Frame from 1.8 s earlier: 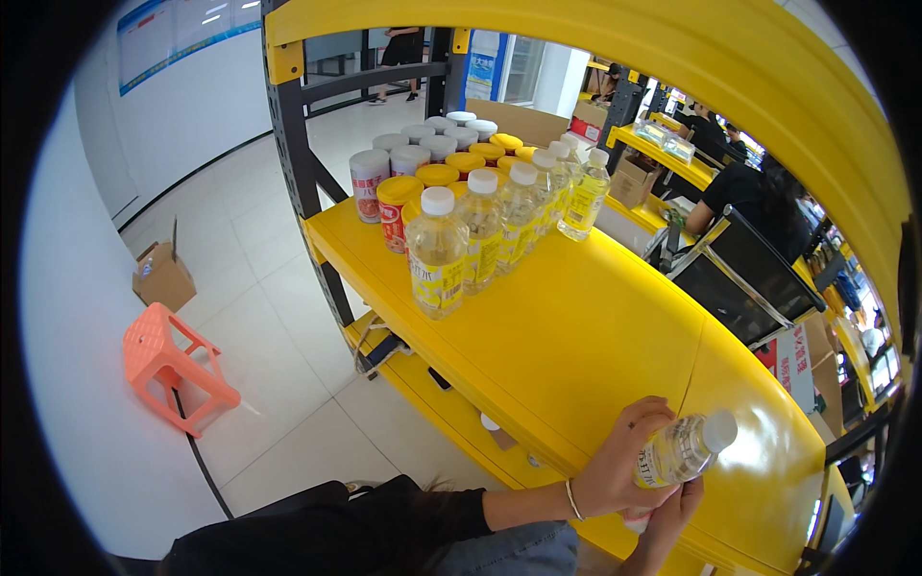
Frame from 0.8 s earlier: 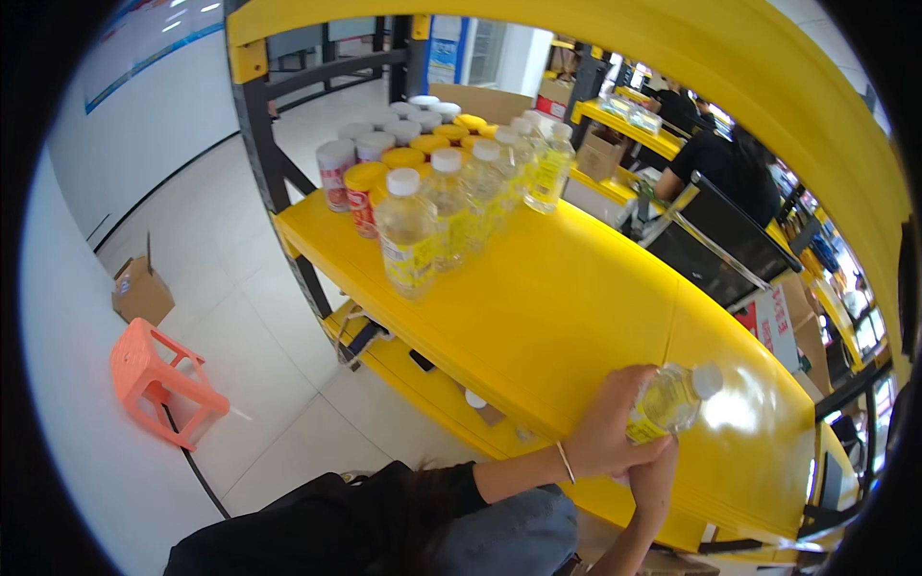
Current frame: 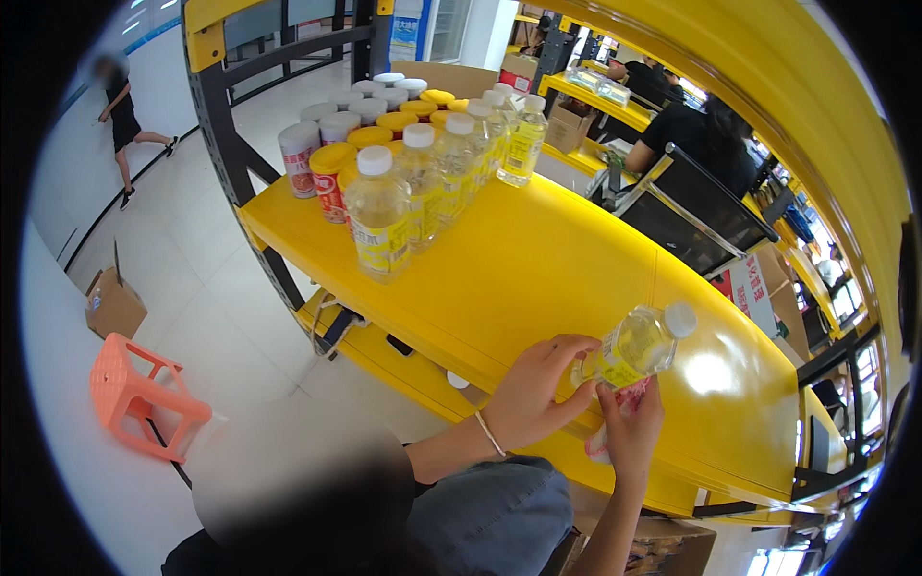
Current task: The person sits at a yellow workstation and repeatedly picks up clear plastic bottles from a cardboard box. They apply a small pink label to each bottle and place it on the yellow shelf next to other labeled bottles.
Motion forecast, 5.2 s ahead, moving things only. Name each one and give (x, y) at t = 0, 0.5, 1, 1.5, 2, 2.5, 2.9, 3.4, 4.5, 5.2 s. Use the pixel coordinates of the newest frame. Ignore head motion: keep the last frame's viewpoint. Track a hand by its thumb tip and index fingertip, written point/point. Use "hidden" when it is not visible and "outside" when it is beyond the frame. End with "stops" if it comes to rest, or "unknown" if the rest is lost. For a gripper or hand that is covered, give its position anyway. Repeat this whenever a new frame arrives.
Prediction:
white cloth with pink trim: (612, 415) (557, 298) hidden hidden hidden (510, 243) (657, 465) outside hidden hidden
clear bottle with yellow label: (631, 350) (561, 216) (537, 163) (521, 152) (524, 152) (514, 158) stops
left hand: (591, 386)/(596, 344) (562, 259)/(535, 219) (547, 204)/(517, 186) (538, 194)/(505, 181) (535, 205)/(505, 182) (517, 198)/(520, 208) (509, 181)/(517, 182) (607, 524)/(614, 526) (575, 555)/(586, 544) (604, 536)/(622, 511)
right hand: (601, 391)/(629, 365) (549, 271)/(573, 251) (530, 212)/(547, 211) (519, 201)/(537, 194) (517, 201)/(535, 194) (514, 261)/(522, 251) (657, 477)/(667, 451) outside (550, 535)/(555, 530) (617, 534)/(619, 524)

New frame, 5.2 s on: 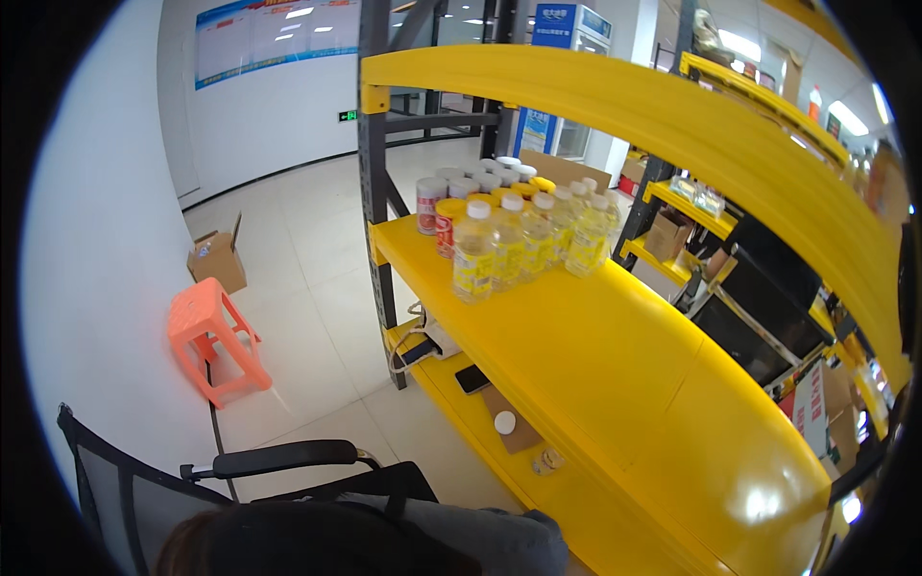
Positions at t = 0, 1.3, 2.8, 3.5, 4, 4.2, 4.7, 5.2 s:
white cloth with pink trim: hidden (677, 452) (676, 391) (636, 441) (609, 459) (717, 441) (658, 434) (623, 452)
clear bottle with yellow label: hidden (654, 425) (646, 395) (649, 395) (652, 397) (652, 401) (655, 394) (649, 387)
left hand: outside (643, 461)/(676, 410) (643, 406)/(662, 363) (641, 405)/(662, 360) (647, 433)/(668, 365) (647, 428)/(663, 364) (646, 420)/(662, 361) (647, 421)/(654, 363)
right hand: outside (680, 401)/(682, 405) (675, 418)/(682, 386) (627, 459)/(629, 437) (619, 480)/(626, 456) (696, 457)/(726, 431) (645, 449)/(659, 428) (637, 467)/(648, 446)

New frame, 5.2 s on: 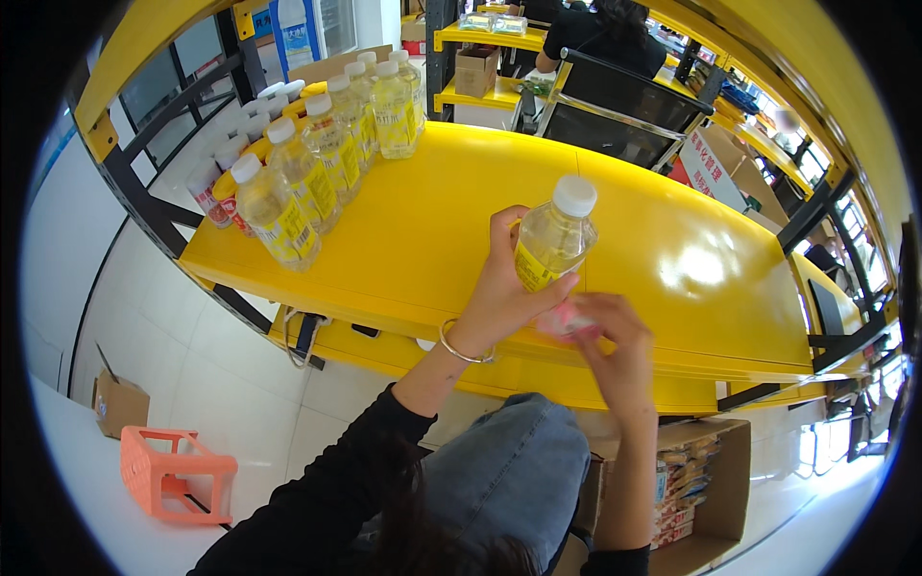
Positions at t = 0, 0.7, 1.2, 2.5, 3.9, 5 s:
white cloth with pink trim: (566, 321) (596, 299) (641, 277) (543, 317) (581, 309) (560, 305)
clear bottle with yellow label: (552, 242) (570, 255) (560, 245) (497, 228) (530, 244) (527, 255)
left hand: (572, 279)/(541, 213) (583, 296)/(565, 221) (572, 282)/(553, 220) (503, 233)/(508, 209) (561, 267)/(540, 219) (479, 280)/(488, 266)
right hand: (590, 327)/(589, 302) (594, 317)/(597, 292) (635, 293)/(649, 263) (560, 290)/(547, 284) (588, 308)/(598, 259) (533, 306)/(553, 278)

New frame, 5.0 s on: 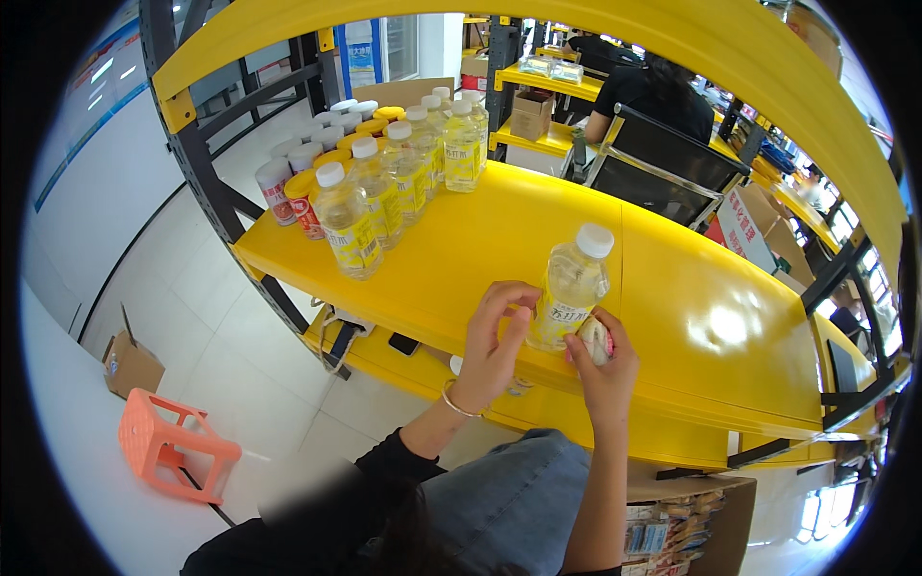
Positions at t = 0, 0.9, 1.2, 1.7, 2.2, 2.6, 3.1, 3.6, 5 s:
white cloth with pink trim: (592, 341) (496, 217) hidden hidden hidden (465, 244) (711, 498) outside (633, 551)
clear bottle with yellow label: (571, 291) (466, 178) (455, 162) (456, 158) (452, 159) (448, 166) stops
left hand: (525, 309)/(534, 298) (471, 211)/(460, 188) (475, 193)/(446, 179) (477, 199)/(448, 181) (477, 205)/(445, 184) (468, 214)/(439, 188) (567, 394)/(589, 342) (617, 522)/(633, 513) (638, 529)/(632, 542)
right hand: (568, 340)/(588, 316) (477, 215)/(500, 186) (464, 201)/(489, 178) (461, 196)/(487, 173) (460, 201)/(484, 181) (481, 260)/(482, 244) (694, 494)/(707, 483) (600, 573)/(600, 573) (628, 546)/(632, 541)

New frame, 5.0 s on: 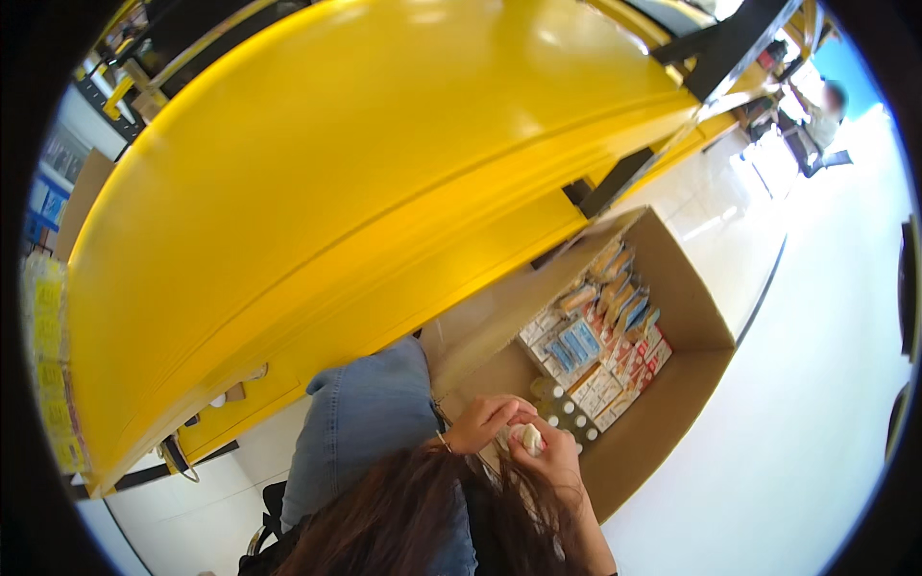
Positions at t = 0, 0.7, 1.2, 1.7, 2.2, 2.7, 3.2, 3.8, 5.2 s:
white cloth with pink trim: (529, 438) hidden (49, 356) hidden (59, 371) (124, 362) (146, 433) (80, 366) (116, 352)
clear bottle with yellow label: hidden (146, 487) (74, 350) (91, 335) (91, 331) (84, 326) (83, 344) stops
left hand: (514, 404)/(529, 412) (229, 489)/(138, 398) (118, 372)/(86, 319) (116, 373)/(86, 319) (121, 375)/(81, 311) (121, 380)/(79, 314) (92, 378)/(78, 316) (97, 386)/(71, 325) (99, 387)/(71, 321)

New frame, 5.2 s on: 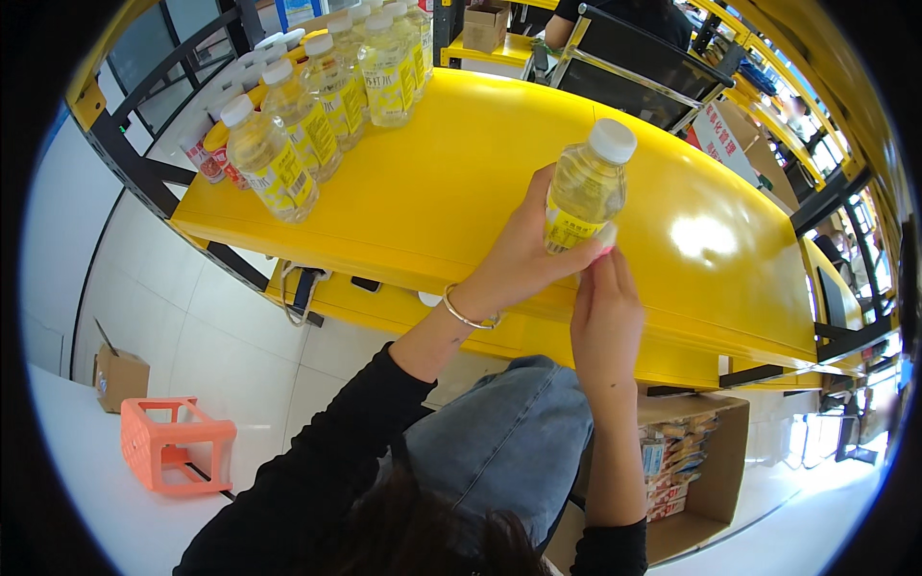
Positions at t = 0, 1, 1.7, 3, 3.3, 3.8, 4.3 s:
white cloth with pink trim: (605, 242) hidden (573, 264) (609, 256) (598, 258) (575, 263) (476, 187)
clear bottle with yellow label: (583, 194) (575, 194) (519, 180) (572, 200) (567, 201) (555, 202) (448, 132)
left hand: (599, 247)/(575, 167) (593, 236)/(570, 181) (556, 204)/(535, 164) (598, 251)/(567, 178) (567, 237)/(522, 161) (519, 261)/(510, 214) (434, 199)/(414, 156)
right hand: (588, 273)/(593, 245) (597, 267)/(587, 238) (584, 253)/(562, 240) (624, 239)/(617, 212) (599, 242)/(606, 209) (555, 250)/(581, 213) (458, 177)/(485, 141)

